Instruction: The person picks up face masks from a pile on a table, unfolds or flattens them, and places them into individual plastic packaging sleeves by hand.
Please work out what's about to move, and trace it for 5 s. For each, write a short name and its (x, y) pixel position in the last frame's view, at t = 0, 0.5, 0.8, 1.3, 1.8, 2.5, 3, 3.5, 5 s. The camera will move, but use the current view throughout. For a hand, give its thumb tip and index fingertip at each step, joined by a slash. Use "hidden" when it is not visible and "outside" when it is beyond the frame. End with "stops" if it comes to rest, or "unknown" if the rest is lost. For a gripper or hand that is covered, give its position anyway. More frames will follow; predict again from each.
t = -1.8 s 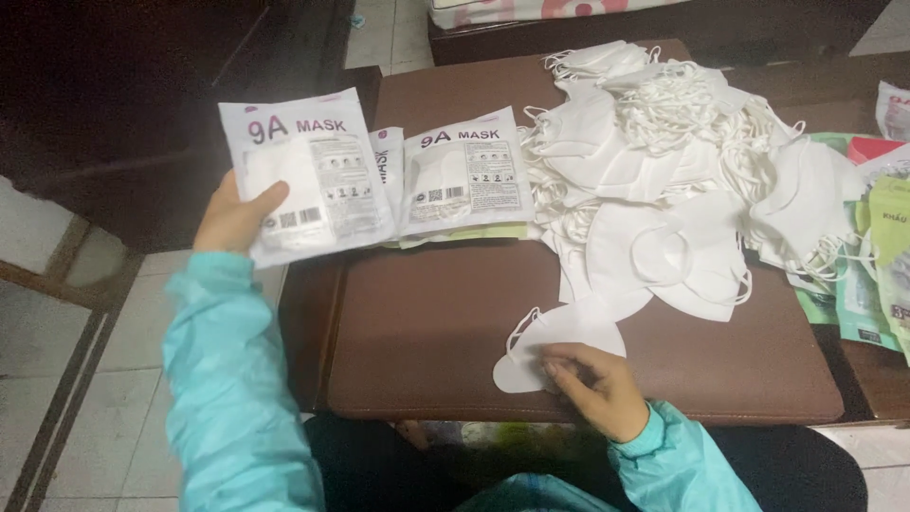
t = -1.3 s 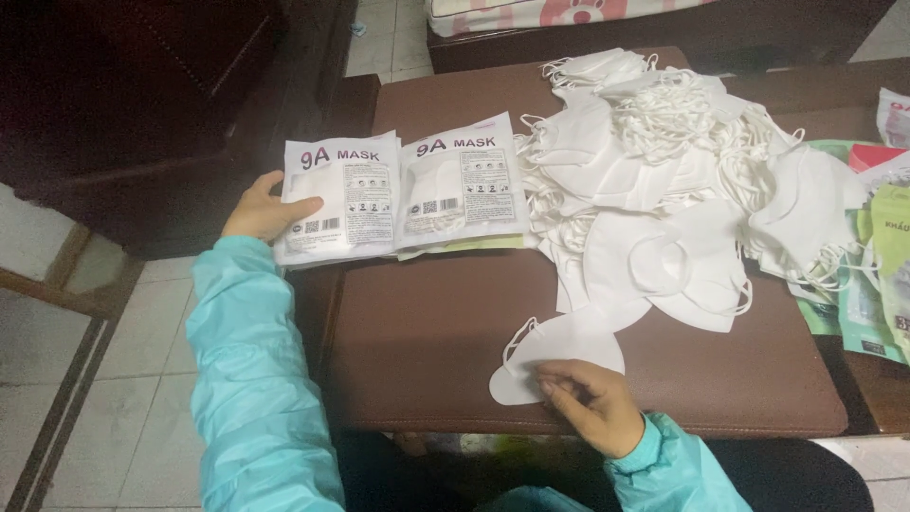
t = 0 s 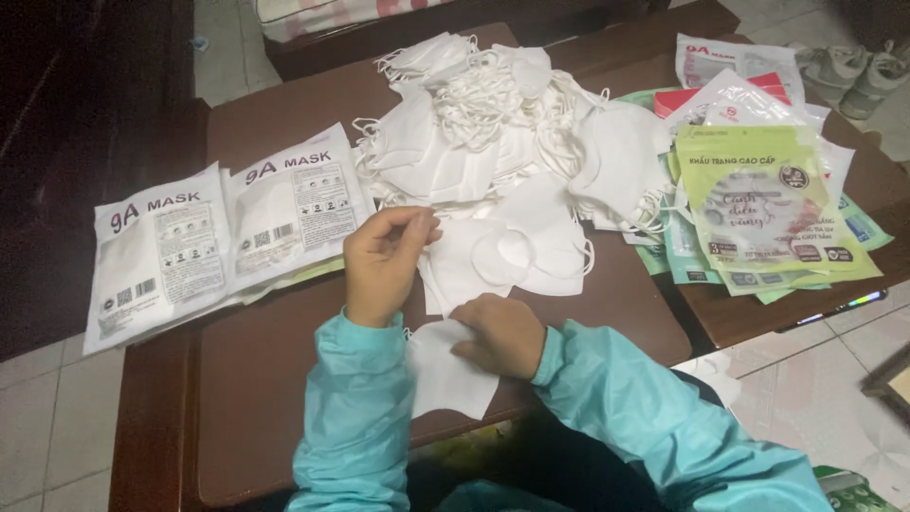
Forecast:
single white folded face mask: (449, 370) (563, 105) (564, 126) stops
stack of white folded face masks: hidden hidden hidden (448, 227) (525, 231) (494, 233) (491, 229) (426, 216) (444, 217)
left hand: (426, 218)/(430, 211) (461, 238)/(426, 238) (447, 241)/(426, 215) (412, 200)/(409, 194) (407, 212)/(406, 206) (471, 249)/(451, 192) (482, 252)/(473, 221) (401, 221)/(394, 219) (401, 215)/(393, 193)
right hand: (457, 346)/(449, 321) (594, 154)/(666, 109) (532, 227)/(536, 204) (526, 209)/(553, 156) (571, 205)/(565, 199) (530, 211)/(532, 203) (524, 215)/(526, 204) (500, 264)/(501, 220) (498, 246)/(498, 233)

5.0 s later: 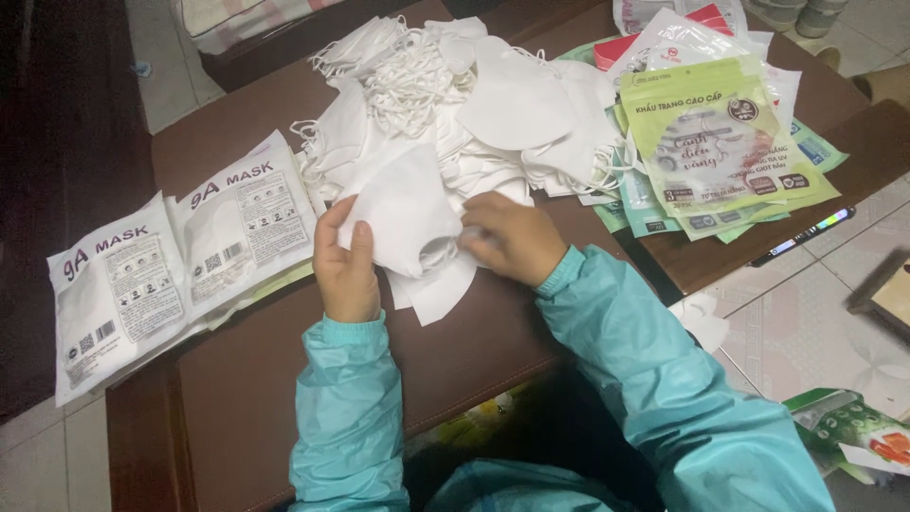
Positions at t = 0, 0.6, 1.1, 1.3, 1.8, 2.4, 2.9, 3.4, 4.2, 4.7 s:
stack of white folded face masks: (405, 216) (405, 218) (438, 231) (443, 236) (388, 221) (391, 229) (385, 219) (447, 245) (366, 236) (367, 236)
left hand: (355, 224)/(343, 202) (370, 224)/(350, 208) (385, 230)/(383, 215) (393, 235)/(401, 211) (353, 225)/(295, 207) (352, 223)/(305, 202) (345, 228)/(345, 211) (404, 233)/(401, 207) (309, 214)/(315, 206) (309, 214)/(314, 206)
right hand: (463, 238)/(462, 225) (490, 249)/(478, 237) (489, 207)/(485, 206) (486, 200)/(482, 200) (456, 293)/(452, 234) (461, 279)/(461, 273) (497, 200)/(493, 188) (484, 203)/(477, 200) (432, 296)/(421, 272) (435, 284)/(433, 280)

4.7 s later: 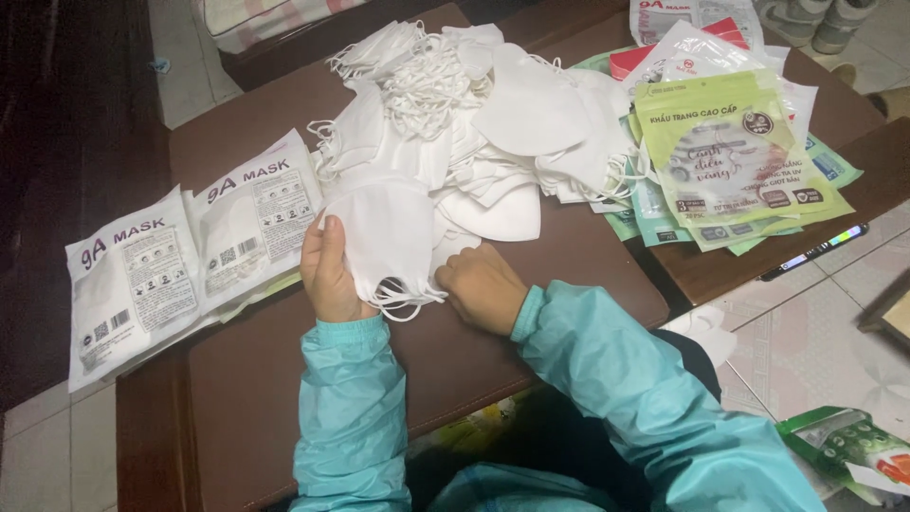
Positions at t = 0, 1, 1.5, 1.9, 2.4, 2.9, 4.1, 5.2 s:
stack of white folded face masks: (384, 236) (384, 235) (403, 228) (461, 273) (446, 258) (448, 255) (446, 246) (449, 245)
left hand: (331, 212)/(335, 204) (331, 215)/(335, 207) (376, 227)/(380, 214) (433, 239)/(439, 221) (407, 220)/(399, 219) stops
right hand: (448, 287)/(446, 283) (509, 270)/(492, 264) (554, 246)/(543, 230) (500, 248)/(494, 241) (592, 161)/(614, 136) (625, 135)/(627, 134) (593, 165)/(599, 149) (598, 161)/(602, 134)

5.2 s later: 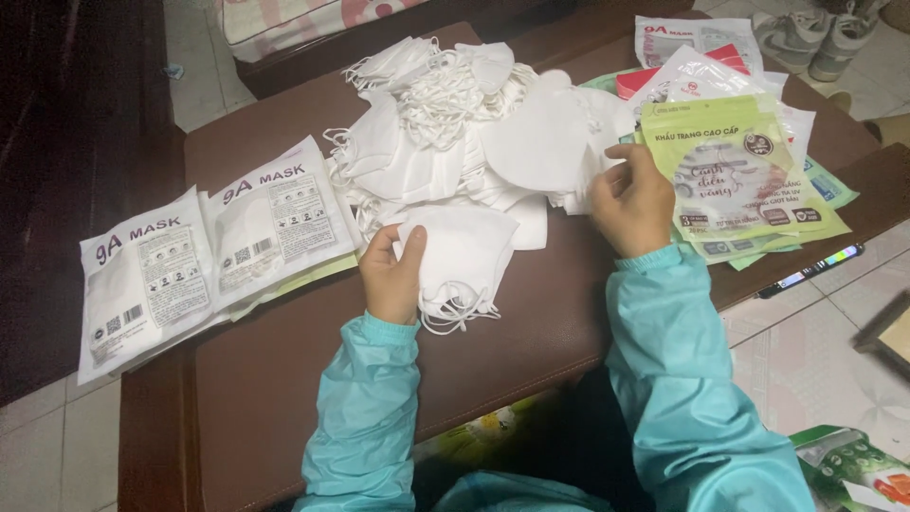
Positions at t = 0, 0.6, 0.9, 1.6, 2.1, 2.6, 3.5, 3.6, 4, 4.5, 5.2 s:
single white folded face mask: (537, 139) (537, 139) (537, 139) (584, 166) (606, 144) (614, 136) (612, 128) stops
stack of white folded face masks: (458, 257) (463, 267) (459, 268) (455, 253) (411, 243) (384, 246) (375, 261) (370, 260) (360, 256) (393, 250) (458, 246)
left hand: (418, 229)/(416, 230) (434, 233)/(431, 232) (432, 234)/(438, 236) (407, 226)/(406, 223) (366, 217)/(372, 217) (344, 219)/(343, 204) (306, 302)/(308, 287) (300, 311)/(302, 296) (329, 230)/(331, 219) (354, 222)/(357, 215) (405, 220)/(403, 219)
right hand: (606, 180)/(611, 154) (471, 296)/(447, 283) (472, 272)/(458, 259) (555, 198)/(627, 127) (566, 210)/(599, 159) (585, 212)/(616, 145) (463, 160)/(447, 133) (420, 202)/(400, 178) (422, 185)/(421, 184) (593, 124)/(585, 114) (517, 207)/(508, 209)

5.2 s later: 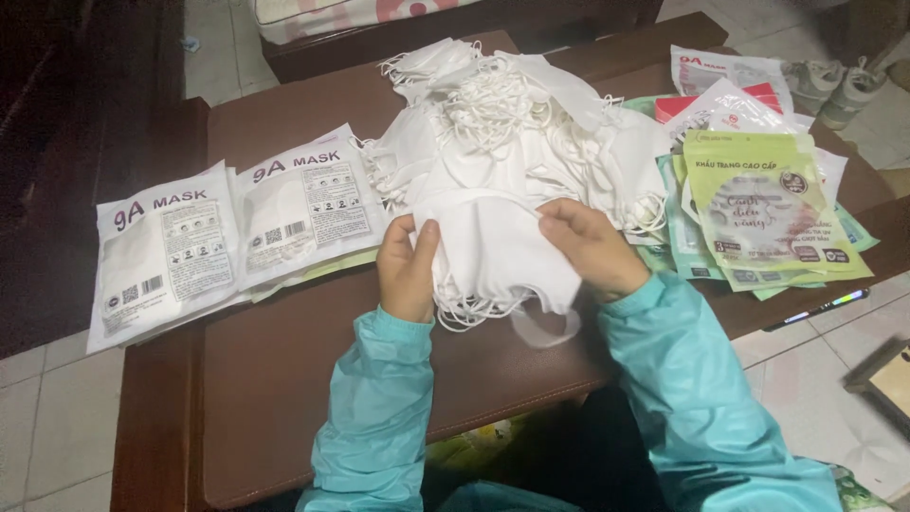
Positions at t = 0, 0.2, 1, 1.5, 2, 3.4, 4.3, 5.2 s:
stack of white folded face masks: (481, 253) (486, 253) (494, 266) (494, 276) (531, 281) (513, 296) (496, 276) (504, 290)
left hand: (433, 222)/(430, 220) (455, 228)/(440, 218) (467, 235)/(453, 221) (462, 242)/(446, 212) (516, 339)/(512, 252) (524, 311)/(491, 239) (476, 258)/(479, 224) (485, 271)/(488, 231)
right hand: (541, 221)/(531, 221) (538, 218)/(528, 219) (526, 229)/(532, 203) (524, 276)/(510, 249) (533, 306)/(543, 267) (534, 296)/(537, 257) (550, 297)/(545, 268) (558, 300)/(548, 277)

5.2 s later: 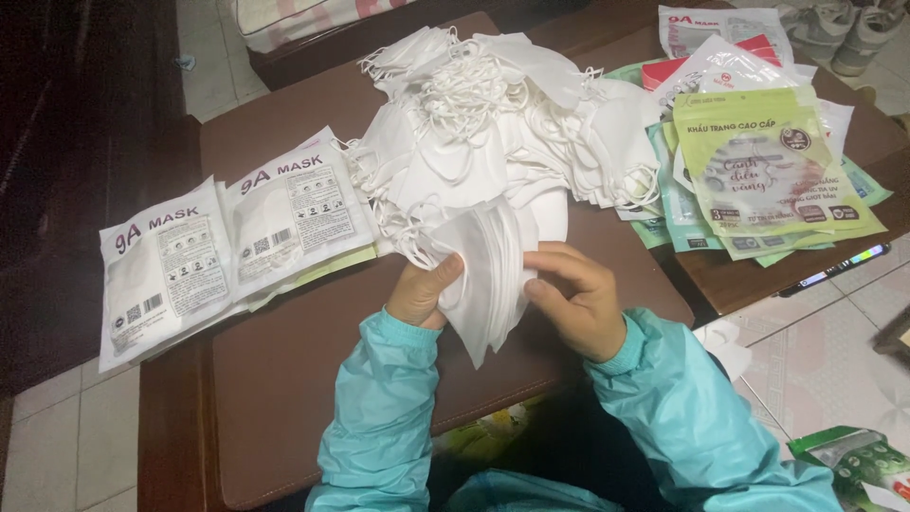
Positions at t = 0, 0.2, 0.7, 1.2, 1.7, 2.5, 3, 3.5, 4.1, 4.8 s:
left hand: (464, 256)/(467, 216) (464, 258)/(465, 217) (470, 256)/(472, 213) (468, 260)/(470, 216) (466, 258)/(471, 217) (466, 259)/(471, 218) (468, 261)/(469, 218) (467, 262)/(467, 220) (471, 258)/(471, 214) (489, 278)/(475, 225)
right hand: (534, 279)/(524, 256) (537, 277)/(525, 260) (535, 273)/(545, 223) (533, 286)/(528, 259) (528, 296)/(524, 264) (533, 287)/(524, 254) (530, 302)/(527, 263) (535, 284)/(521, 261) (532, 288)/(527, 254) (551, 265)/(539, 274)

